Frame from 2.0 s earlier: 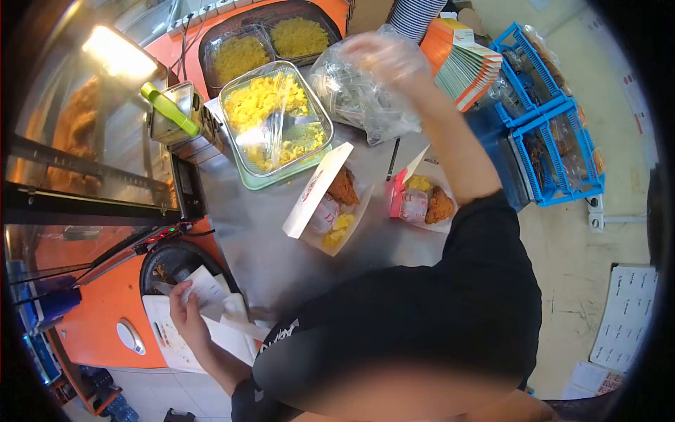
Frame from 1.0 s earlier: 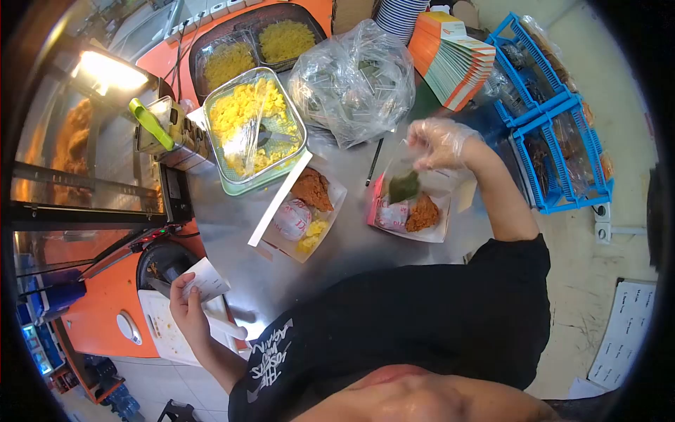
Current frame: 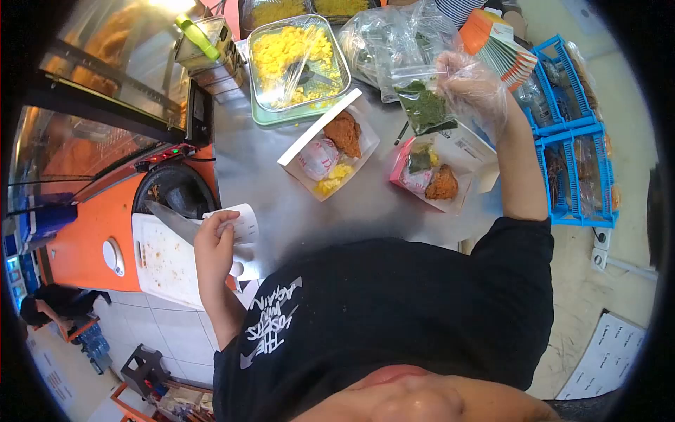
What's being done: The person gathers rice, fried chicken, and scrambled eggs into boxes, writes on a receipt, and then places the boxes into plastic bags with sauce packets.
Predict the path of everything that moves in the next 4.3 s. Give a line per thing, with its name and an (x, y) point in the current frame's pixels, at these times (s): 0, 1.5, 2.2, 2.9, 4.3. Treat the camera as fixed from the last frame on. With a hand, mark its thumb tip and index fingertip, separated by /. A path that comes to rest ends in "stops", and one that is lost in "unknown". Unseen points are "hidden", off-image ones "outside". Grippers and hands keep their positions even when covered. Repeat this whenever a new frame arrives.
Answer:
long printed receipt: (238, 225) (196, 110) (123, 266) (124, 333) outside
left hand: (227, 227)/(232, 216) (266, 137)/(208, 114) (172, 263)/(124, 270) (149, 323)/(123, 336) outside
right hand: (441, 79)/(443, 77) (249, 108)/(234, 75) (147, 235)/(123, 224) (134, 318)/(110, 282) (300, 383)/(250, 351)

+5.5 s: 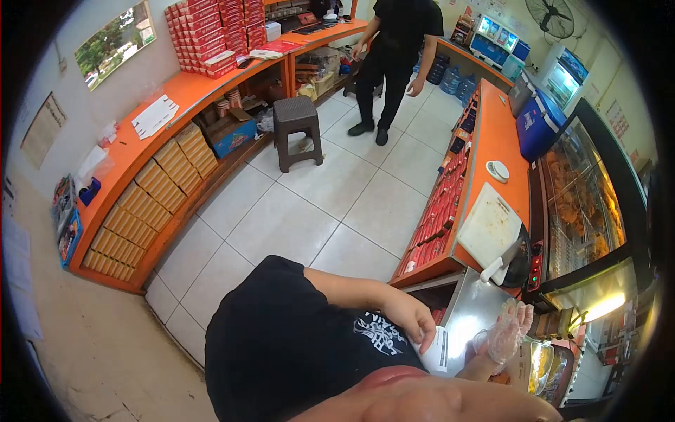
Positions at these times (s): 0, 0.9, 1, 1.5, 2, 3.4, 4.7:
red and cream chicken meal box: hidden hidden hidden hidden hidden (501, 356) (391, 321)
red and cream chicken meal box: hidden hidden hidden hidden hidden (468, 402) (443, 395)
long printed receipt: (433, 348) (439, 235) (455, 245) (487, 250) (491, 231) (443, 305) (350, 291)
left hand: (415, 343)/(421, 349) (432, 261)/(444, 245) (452, 291)/(468, 257) (477, 296)/(493, 258) (487, 270)/(496, 238) (430, 311)/(434, 313) (360, 290)/(353, 291)
right hand: (518, 316)/(529, 304) (510, 296)/(522, 285) (505, 288)/(521, 279) (500, 283)/(520, 279) (470, 294)/(486, 277) outside outside

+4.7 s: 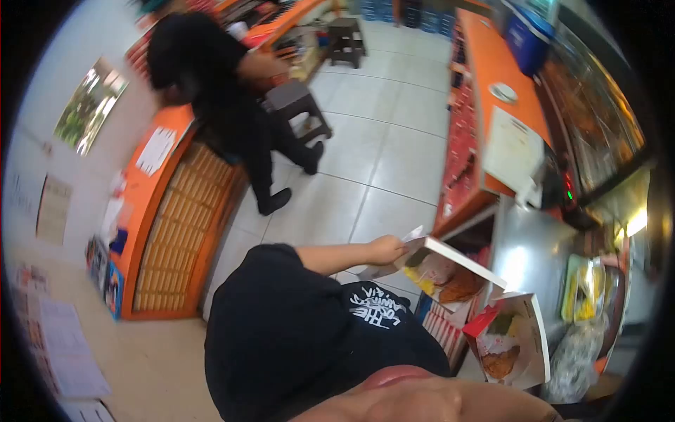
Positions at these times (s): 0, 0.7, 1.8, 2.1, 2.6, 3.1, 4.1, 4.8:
red and cream chicken meal box: (443, 274) (139, 264) (118, 217) (130, 220) (118, 203) stops
red and cream chicken meal box: (508, 340) (205, 224) (125, 180) stops
long printed receipt: (395, 253) (167, 310) (132, 248) (145, 251) (123, 237) (100, 290) stops
clear packet of green sauce: (501, 324) (168, 239) (119, 183) (119, 183) (119, 183) hidden hidden hidden
clear packet of green sauce: hidden hidden hidden (139, 242) (132, 219) stops
stack of flat unfolded white boxes: (156, 150) (156, 150) (166, 145) (171, 123) (174, 118) stops
left hand: (405, 250)/(399, 253) (150, 291)/(157, 295) (124, 242)/(129, 249) (135, 246)/(140, 250) (122, 234)/(125, 236) (101, 289)/(101, 287) stops
right hand: (497, 379)/(496, 384) (219, 224)/(218, 225) (162, 159)/(158, 153) (159, 143)/(157, 140) (95, 182)/(94, 183) (97, 262)/(97, 261) (88, 249)/(88, 250) (87, 242)/(87, 241)

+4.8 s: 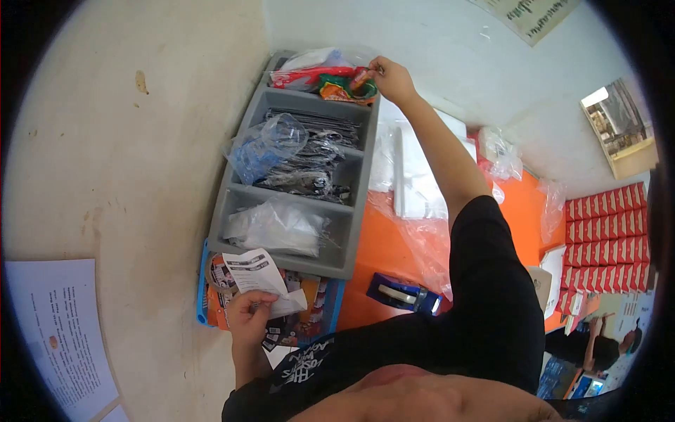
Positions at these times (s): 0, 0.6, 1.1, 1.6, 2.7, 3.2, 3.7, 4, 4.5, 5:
red and cream chicken meal box: (495, 309) (495, 309) (495, 309) (487, 307) (498, 281) (498, 265) stops
red and cream chicken meal box: (539, 287) (539, 287) (539, 287) (519, 287) (532, 278) stops
long printed receipt: (260, 280) (357, 295) (420, 339) (427, 339) (455, 321) (478, 324) (460, 311) stops
clear packet of green sauce: hidden hidden hidden (519, 277) (533, 266) stops
clear packet of green sauce: (451, 312) (451, 312) (451, 312) (448, 309) (472, 289) (477, 272) stops
orange and green chili sachet: (361, 78) (518, 358) (498, 324) (489, 317) (496, 292) (495, 277) stops
orange and green chili sachet: hidden hidden hidden (508, 297) (522, 282) stops
black pen: (501, 251) (501, 251) (501, 251) (501, 251) (550, 275) (568, 319) (507, 333) (501, 334) stops
left hand: (266, 301)/(272, 296) (375, 321)/(382, 318) (444, 344)/(431, 344) (448, 317)/(432, 318) (470, 297)/(458, 296) (497, 338)/(502, 332) (469, 332)/(475, 319) (473, 334)/(478, 313) stops
right hand: (368, 69)/(372, 67) (523, 348)/(523, 343) (532, 306)/(534, 292) (544, 289)/(542, 277) (543, 278)/(546, 274) (568, 305)/(563, 304) (496, 314)/(495, 311) (485, 320)/(486, 322) (482, 321)/(483, 324) (478, 324)/(480, 326)

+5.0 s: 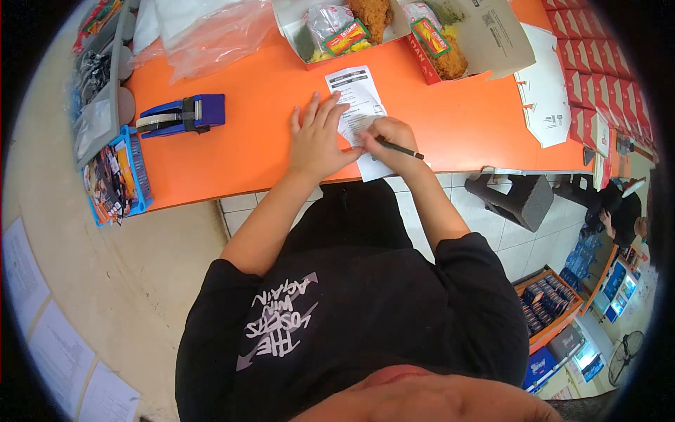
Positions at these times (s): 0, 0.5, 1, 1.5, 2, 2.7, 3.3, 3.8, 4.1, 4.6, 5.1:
red and cream chicken meal box: (341, 25) (341, 25) (341, 25) (341, 25) (341, 25) (341, 25) (341, 25) (318, 23) (393, 87) (441, 117) (447, 124)
red and cream chicken meal box: (460, 36) (460, 36) (457, 33) (503, 95) (507, 116) (495, 125) (498, 127) (501, 59) stops
long printed receipt: (363, 120) (364, 122) (439, 30) stops
clear packet of green sauce: (447, 13) (447, 13) (442, 11) (484, 76) (496, 100) hidden hidden hidden hidden hidden hidden
orange and green chili sachet: (346, 38) (346, 38) (346, 38) (346, 38) (346, 38) (346, 38) (346, 38) (322, 49) (397, 114) hidden hidden
orange and green chili sachet: (429, 37) (429, 37) (428, 42) (473, 87) (516, 148) hidden hidden hidden hidden hidden hidden
black pen: (397, 147) (384, 108) (426, 15) stops
left hand: (360, 148)/(345, 106) (359, 149)/(345, 107) (361, 152)/(372, 119) (430, 99)/(434, 71) (449, 100)/(447, 70) (464, 117)/(444, 86) (476, 150)/(491, 141) (299, 65)/(291, 60) (374, 117)/(356, 102) (390, 125)/(393, 117) (404, 121)/(392, 113)
right hand: (365, 130)/(373, 133) (381, 93)/(377, 80) (457, 67)/(453, 70) (541, 124)/(529, 115) (536, 110)/(535, 99) (517, 133)/(517, 121) (496, 161)/(495, 127) (506, 88)/(510, 63) (505, 105)/(514, 74) (500, 118)/(490, 100) (503, 115)/(491, 115)

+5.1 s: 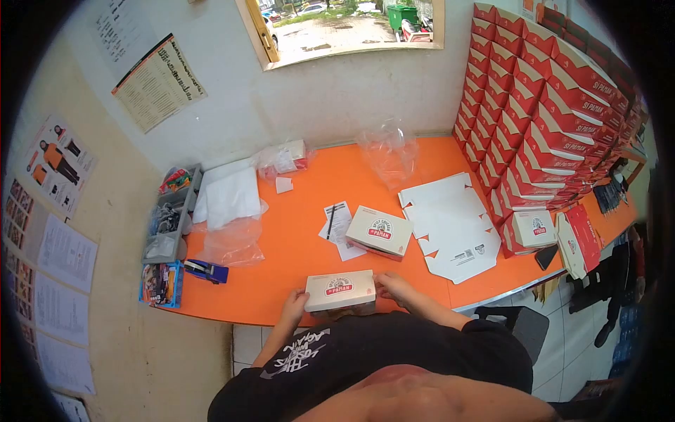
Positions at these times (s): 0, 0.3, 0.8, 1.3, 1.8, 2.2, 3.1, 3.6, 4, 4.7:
small white paper slip: (325, 231) (325, 231) (325, 231) (325, 231) (325, 231) (325, 231) (328, 230) (329, 232) (291, 223) (290, 256)
left hand: (307, 292)/(308, 289) (312, 299)/(306, 290) (326, 305)/(337, 289) (347, 298)/(362, 286) (357, 304)/(370, 283) (333, 259)/(336, 248) (322, 233)/(317, 225) (332, 235)/(326, 234) (287, 218)/(281, 219) (285, 252)/(279, 244)
right hand: (373, 275)/(372, 278) (373, 289)/(380, 275) (366, 302)/(351, 291) (368, 255)/(354, 231) outside (376, 248)/(367, 211) (370, 239)/(370, 208) (378, 235)/(375, 208) unknown

